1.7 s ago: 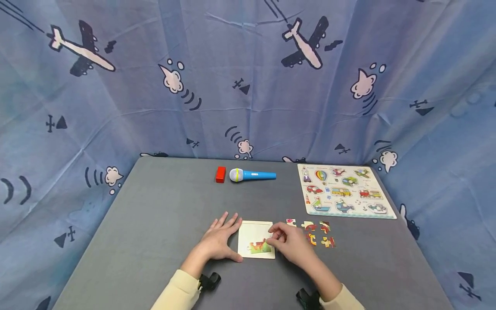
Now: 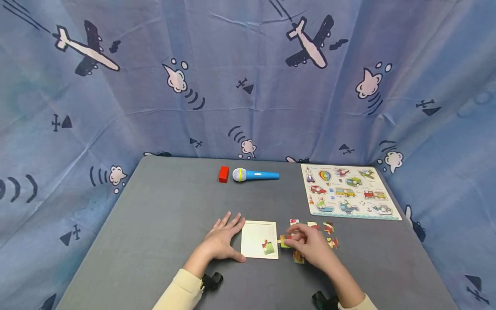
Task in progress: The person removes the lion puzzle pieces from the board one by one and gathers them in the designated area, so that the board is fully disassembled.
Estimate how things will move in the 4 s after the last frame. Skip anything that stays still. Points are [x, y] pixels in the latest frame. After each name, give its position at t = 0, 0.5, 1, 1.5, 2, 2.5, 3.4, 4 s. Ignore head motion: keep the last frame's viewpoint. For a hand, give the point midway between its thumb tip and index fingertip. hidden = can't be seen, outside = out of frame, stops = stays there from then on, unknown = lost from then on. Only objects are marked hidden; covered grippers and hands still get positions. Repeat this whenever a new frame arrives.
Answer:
yellow-green lion puzzle piece: [285, 242] [313, 253] [315, 256] stops
green and red corner puzzle piece: [268, 247] [268, 247] [268, 247] [268, 247] [268, 247] [268, 245] [292, 244] [327, 250]
right hand: [293, 238] [323, 249] [326, 252] [314, 238] [283, 237] [272, 246] [297, 238] [331, 243]

